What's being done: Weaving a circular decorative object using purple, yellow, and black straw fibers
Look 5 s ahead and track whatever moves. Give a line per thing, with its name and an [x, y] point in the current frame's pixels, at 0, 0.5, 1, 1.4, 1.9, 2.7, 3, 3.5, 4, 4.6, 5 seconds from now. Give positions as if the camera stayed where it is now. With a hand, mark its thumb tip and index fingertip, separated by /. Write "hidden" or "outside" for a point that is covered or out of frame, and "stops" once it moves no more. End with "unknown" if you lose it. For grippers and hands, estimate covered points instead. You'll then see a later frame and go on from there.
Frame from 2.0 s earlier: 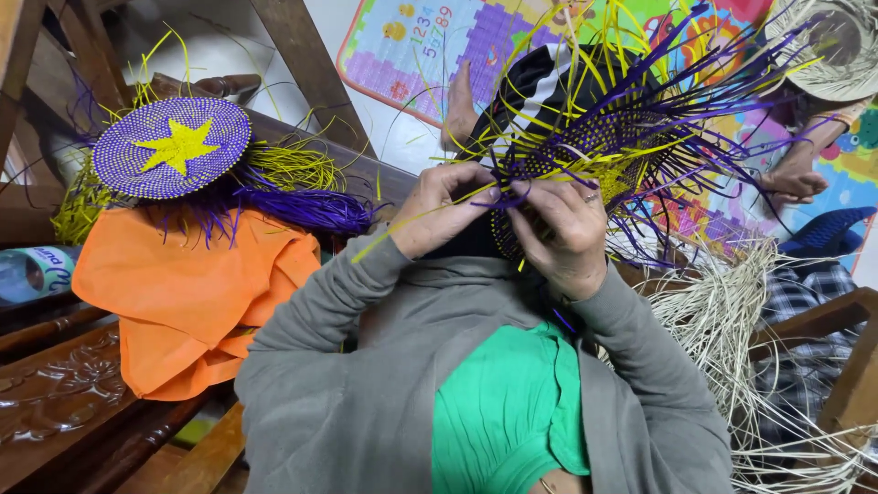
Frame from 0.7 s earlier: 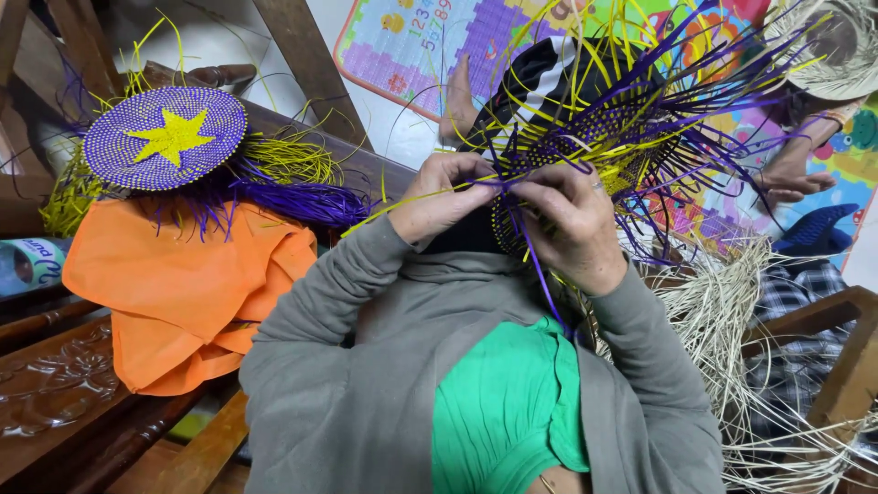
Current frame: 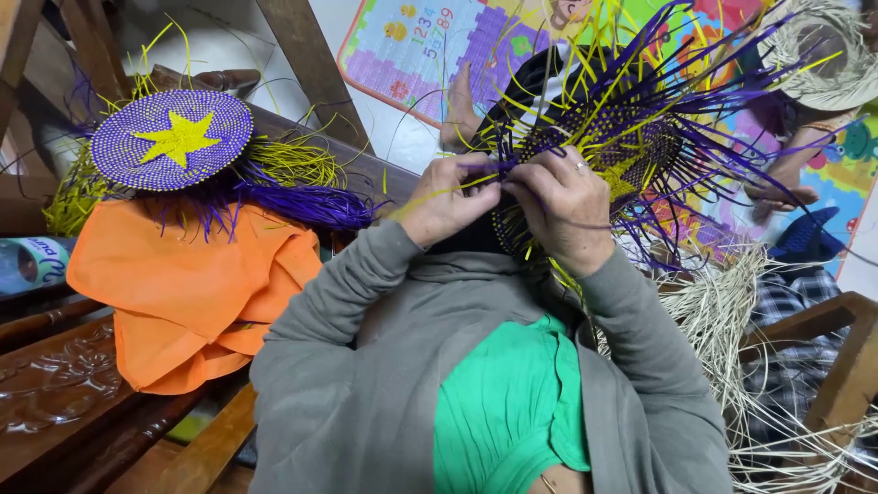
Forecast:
unfinished purple and yellow woven straw disc with long loose strands: [593, 159] [596, 163] [595, 162] [588, 158] [590, 160] [596, 161] [601, 155] [610, 146] [608, 149] [583, 140] [561, 138]
left hand: [500, 184]/[497, 183] [501, 187]/[505, 177] [500, 188]/[503, 182] [499, 183]/[502, 178] [505, 191]/[504, 186] [509, 184]/[507, 173] [516, 182]/[514, 166] [523, 169]/[515, 158] [497, 169]/[490, 159] [468, 173]/[461, 162] [454, 176]/[449, 159]
right hand: [508, 177]/[514, 175] [513, 176]/[514, 175] [515, 186]/[515, 176] [509, 200]/[509, 198] [522, 193]/[515, 189] [527, 188]/[519, 182] [534, 187]/[526, 183] [542, 187]/[539, 181] [533, 188]/[525, 176] [503, 199]/[493, 182] [490, 205]/[480, 195]

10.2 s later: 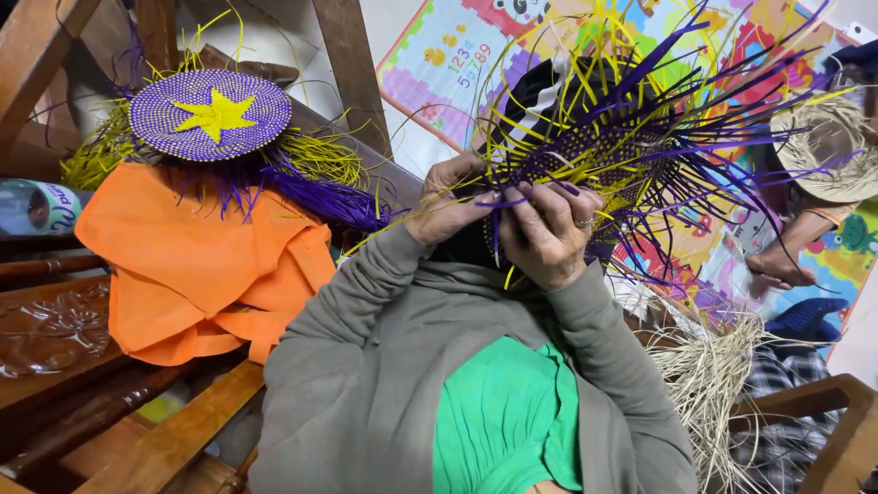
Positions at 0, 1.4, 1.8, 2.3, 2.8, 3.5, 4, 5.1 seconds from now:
unfinished purple and yellow woven straw disc with long loose strands: [593, 162] [586, 171] [588, 171] [592, 175] [591, 175] [587, 186] [581, 187] [592, 191]
left hand: [505, 192]/[502, 179] [497, 192]/[488, 187] [507, 206]/[500, 202] [505, 209]/[503, 199] [504, 203]/[508, 196] [501, 208]/[497, 212] [487, 218]/[485, 214] [496, 222]/[501, 219]
right hand: [505, 207]/[509, 194] [509, 216]/[510, 216] [521, 236]/[513, 220] [521, 208]/[515, 206] [510, 214]/[503, 203] [483, 257]/[479, 258] [498, 263]/[497, 258] [505, 204]/[497, 205]

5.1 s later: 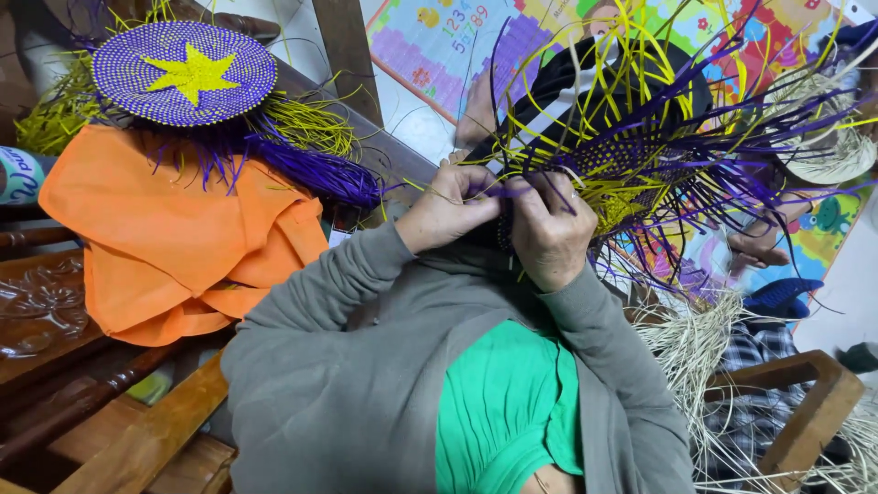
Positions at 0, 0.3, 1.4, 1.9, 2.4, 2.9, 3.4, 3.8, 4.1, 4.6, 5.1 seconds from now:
left hand: [500, 202]/[506, 199] [520, 196]/[519, 194] [505, 204]/[512, 197] [516, 201]/[516, 200] [507, 199]/[512, 198] [508, 199]/[513, 196] stops
right hand: [516, 186]/[508, 187] [514, 216]/[509, 216] [513, 222]/[512, 210] [525, 231]/[521, 216] [529, 221]/[532, 201] [532, 201]/[535, 202] [556, 204]/[556, 197] [527, 228]/[516, 216] [528, 195]/[519, 193] [529, 193]/[531, 190] [518, 193]/[524, 191]

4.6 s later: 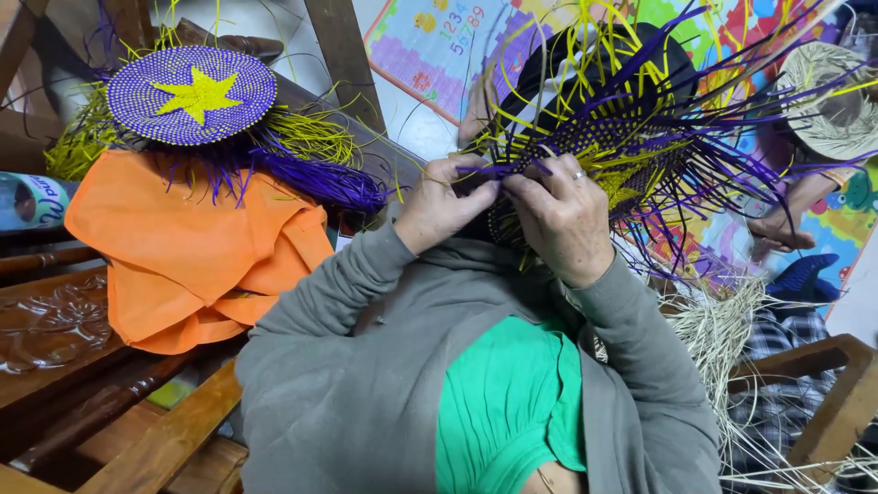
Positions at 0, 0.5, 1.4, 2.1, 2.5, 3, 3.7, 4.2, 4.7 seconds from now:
unfinished purple and yellow woven straw disc with long loose strands: [595, 159] [596, 160] [593, 158] [584, 167] [589, 162] [588, 163] [578, 162] [579, 173] [581, 165]
left hand: [496, 183]/[496, 175] [493, 185]/[499, 182] [508, 188]/[502, 187] [499, 193]/[491, 195] [505, 191]/[501, 189] [503, 184]/[496, 182] [512, 176]/[499, 171] [508, 176]/[495, 176] [506, 165]/[481, 167]
right hand: [510, 184]/[513, 181] [502, 185]/[507, 182] [526, 187]/[522, 180] [622, 190]/[633, 193] [499, 266]/[485, 260] [422, 371]/[427, 365] [495, 296]/[484, 293] [431, 338]/[413, 331] [583, 379]/[555, 332]

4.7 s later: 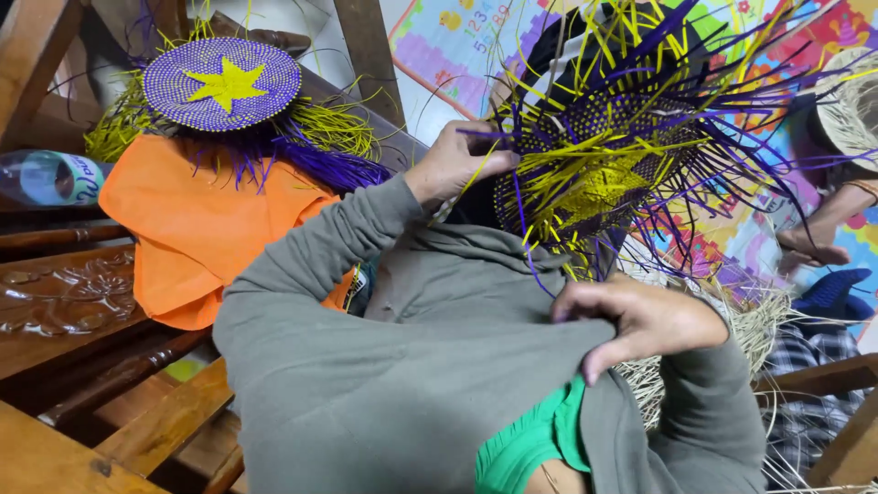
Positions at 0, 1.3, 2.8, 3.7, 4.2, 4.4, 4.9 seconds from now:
unfinished purple and yellow woven straw disc with long loose strands: [593, 162] [592, 165] [589, 162] [607, 166] stops
left hand: [518, 160]/[493, 161] [514, 163]/[490, 167] [500, 174]/[491, 173] [520, 175]/[514, 168] [534, 177]/[531, 157] [532, 179]/[531, 164] [523, 180]/[523, 174]
right hand: [584, 372]/[559, 325] [673, 335]/[644, 292] [494, 287]/[523, 285] [537, 184]/[535, 177] [542, 188]/[536, 180] stops

